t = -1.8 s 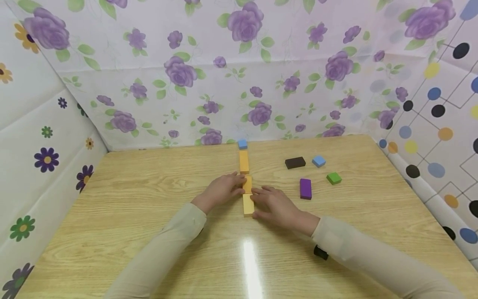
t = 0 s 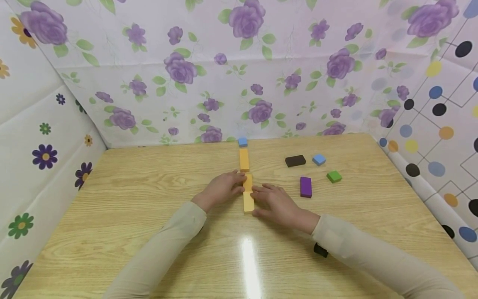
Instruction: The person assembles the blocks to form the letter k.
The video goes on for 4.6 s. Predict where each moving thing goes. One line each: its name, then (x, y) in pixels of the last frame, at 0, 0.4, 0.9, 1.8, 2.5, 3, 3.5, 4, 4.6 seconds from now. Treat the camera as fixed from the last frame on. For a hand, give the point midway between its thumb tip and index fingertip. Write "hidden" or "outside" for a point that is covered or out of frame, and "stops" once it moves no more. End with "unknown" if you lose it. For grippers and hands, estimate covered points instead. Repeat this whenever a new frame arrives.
left hand: (243, 182) (243, 182) (243, 183) (247, 190) stops
right hand: (248, 202) (249, 202) (253, 188) (252, 167) (245, 154) stops

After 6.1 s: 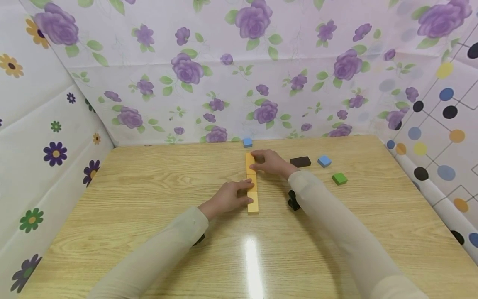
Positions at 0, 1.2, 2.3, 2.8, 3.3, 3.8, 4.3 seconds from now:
right hand: (247, 159) (247, 141) (246, 140) (246, 142) (247, 144) (248, 147) (250, 147)

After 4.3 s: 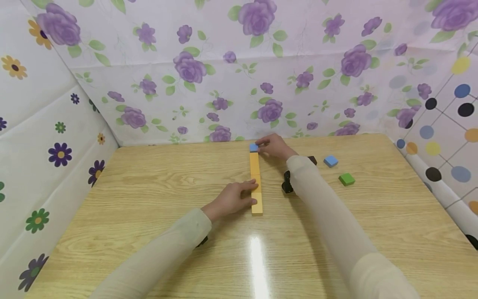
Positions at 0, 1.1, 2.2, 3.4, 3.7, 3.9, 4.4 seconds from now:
right hand: (254, 146) (253, 148) (253, 147) (250, 161) stops

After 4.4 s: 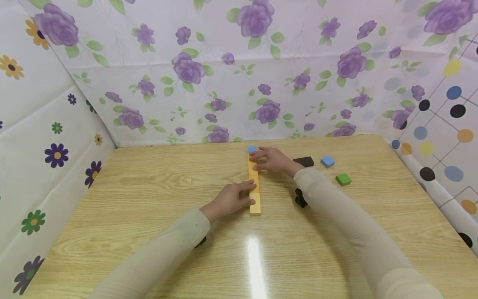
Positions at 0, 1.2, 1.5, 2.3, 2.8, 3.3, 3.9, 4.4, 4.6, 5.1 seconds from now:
purple rectangular block: hidden hidden (314, 189) (314, 189) (314, 189) (314, 190) (308, 191) (304, 191) (302, 189) (295, 188)
right hand: (248, 162) (264, 137) (276, 137) (300, 151) (307, 170) (309, 181) (305, 186) (303, 188) (301, 187) (294, 186)

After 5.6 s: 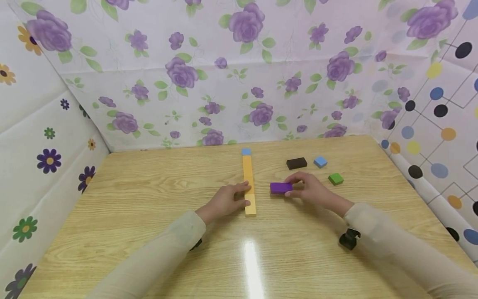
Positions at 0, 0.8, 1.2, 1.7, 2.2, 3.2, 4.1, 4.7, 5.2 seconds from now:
purple rectangular block: (282, 189) (271, 193) (269, 193) stops
right hand: (281, 188) (270, 192) (269, 192) (267, 194) (269, 195) (268, 196) (289, 161) (296, 157) (296, 160)

